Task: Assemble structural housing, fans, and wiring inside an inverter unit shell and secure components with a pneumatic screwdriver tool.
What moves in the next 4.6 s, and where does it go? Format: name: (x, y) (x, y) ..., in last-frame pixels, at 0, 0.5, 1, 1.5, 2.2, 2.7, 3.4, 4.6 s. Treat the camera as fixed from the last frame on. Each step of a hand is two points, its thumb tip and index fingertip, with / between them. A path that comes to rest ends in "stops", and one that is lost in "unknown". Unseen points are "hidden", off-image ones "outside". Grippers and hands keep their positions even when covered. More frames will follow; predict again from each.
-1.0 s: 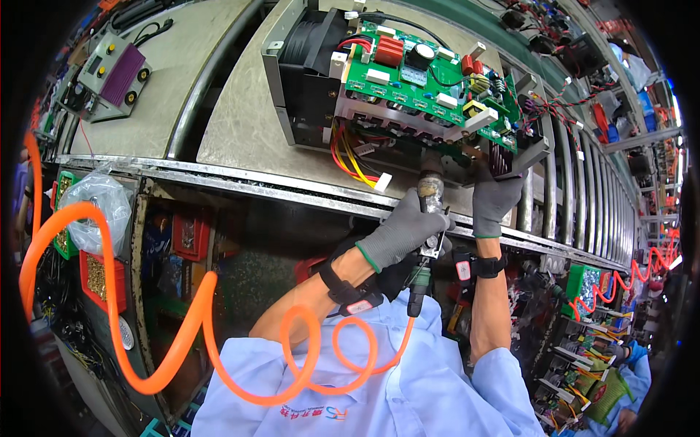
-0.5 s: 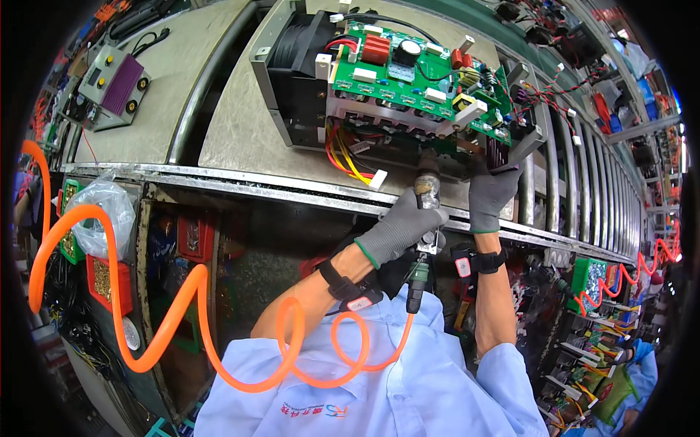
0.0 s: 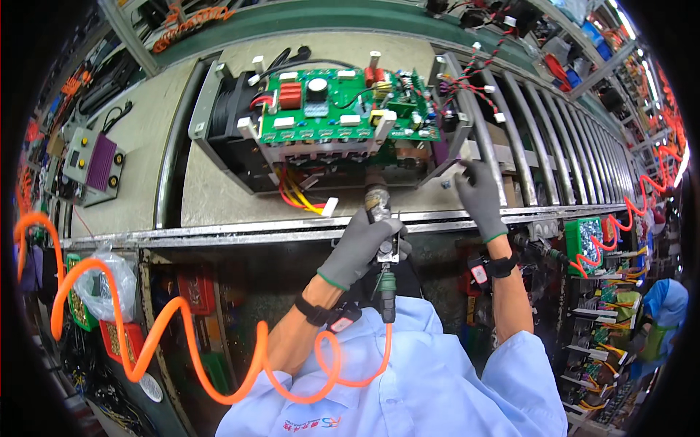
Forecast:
pneumatic screwdriver with orange coiled hose: (384, 238) (369, 244) (360, 253) (360, 249) (410, 213) (392, 217) (389, 215) (383, 239)
small metal screw: (445, 184) (441, 194) (411, 188) (412, 185) hidden hidden hidden hidden
left hand: (398, 222)/(395, 220) (385, 234)/(382, 229) (373, 250)/(373, 245) (374, 252)/(373, 245) (408, 190)/(409, 195) (395, 187)/(403, 195) (393, 179)/(398, 186) (391, 210)/(396, 215)
right hand: (456, 177)/(460, 163) (439, 198)/(441, 190) (421, 190)/(413, 184) (416, 190)/(409, 192) (415, 189)/(430, 173) (411, 185)/(422, 174) (416, 185)/(422, 167) (421, 189)/(431, 164)

